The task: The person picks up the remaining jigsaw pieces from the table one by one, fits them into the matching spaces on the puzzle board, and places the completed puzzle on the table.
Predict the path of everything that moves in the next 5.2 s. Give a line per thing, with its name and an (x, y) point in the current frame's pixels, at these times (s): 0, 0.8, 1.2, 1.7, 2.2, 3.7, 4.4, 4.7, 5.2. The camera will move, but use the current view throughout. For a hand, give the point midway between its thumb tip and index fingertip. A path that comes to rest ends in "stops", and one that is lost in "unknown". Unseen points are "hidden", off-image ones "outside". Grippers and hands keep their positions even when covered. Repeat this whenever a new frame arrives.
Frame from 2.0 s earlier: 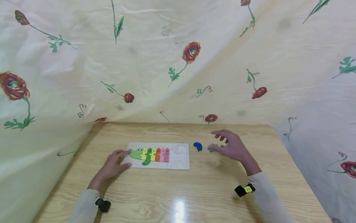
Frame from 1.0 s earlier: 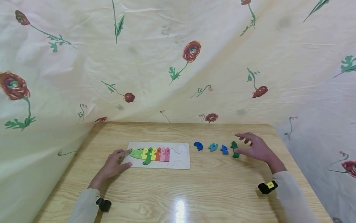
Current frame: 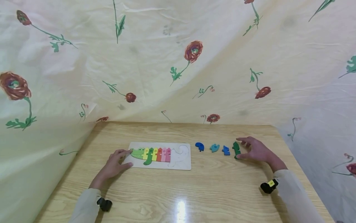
dark green leg puzzle piece: (236, 150) (237, 150) (237, 150) (238, 149) (239, 148) (209, 142) (193, 144) (188, 146) (181, 149)
right hand: (243, 148) (242, 150) (242, 150) (243, 149) (244, 148) (214, 143) (198, 145) (192, 146) (185, 150)

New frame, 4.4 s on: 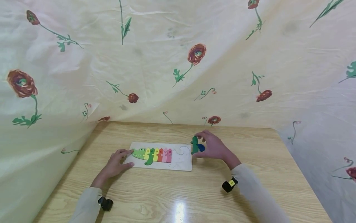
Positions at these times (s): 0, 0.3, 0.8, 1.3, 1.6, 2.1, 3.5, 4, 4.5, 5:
dark green leg puzzle piece: (195, 145) (189, 147) (182, 150) (177, 153) (176, 154) (175, 156) stops
right hand: (200, 146) (194, 147) (186, 151) (181, 154) (179, 155) (179, 157) (178, 159) (179, 156) (189, 146) (210, 140)

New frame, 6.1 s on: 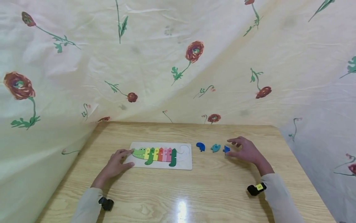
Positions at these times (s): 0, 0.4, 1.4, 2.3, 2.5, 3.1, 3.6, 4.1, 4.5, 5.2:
blue notched puzzle piece: (226, 149) (226, 149) (227, 150) (224, 147) (221, 146) (211, 145) (202, 146) (193, 148) (187, 150) (181, 153)
right hand: (233, 147) (233, 150) (233, 151) (230, 149) (227, 149) (217, 147) (208, 148) (198, 150) (192, 153) (186, 156)

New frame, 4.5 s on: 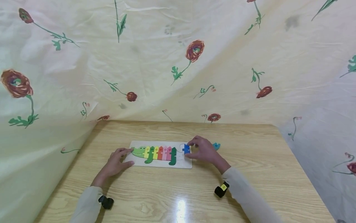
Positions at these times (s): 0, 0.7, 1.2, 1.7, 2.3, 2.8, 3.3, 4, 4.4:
blue notched puzzle piece: (187, 149) (181, 152) (179, 154) stops
right hand: (192, 152) (186, 155) (184, 156) (183, 157) (183, 157) (184, 157) (194, 146) (217, 140) (221, 144)

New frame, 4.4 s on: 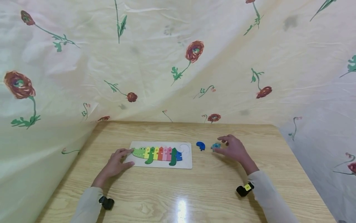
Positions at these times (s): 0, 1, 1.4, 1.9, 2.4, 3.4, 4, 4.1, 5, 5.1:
teal puzzle piece: (216, 146) (216, 147) (216, 147) (216, 147) (213, 146) (198, 146) (189, 149) (189, 150) (185, 152) (185, 151)
right hand: (221, 145) (220, 148) (220, 148) (220, 149) (218, 147) (203, 148) (194, 151) (193, 152) (190, 154) (190, 154)

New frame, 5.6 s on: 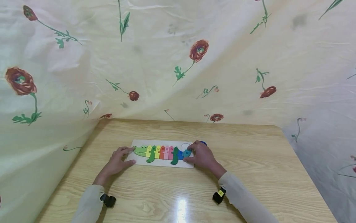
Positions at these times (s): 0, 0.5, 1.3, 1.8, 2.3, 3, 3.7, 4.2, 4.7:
right hand: (191, 155) (191, 155) (199, 147) (208, 141) (208, 144) (209, 146) (209, 148) (209, 147) (206, 145)

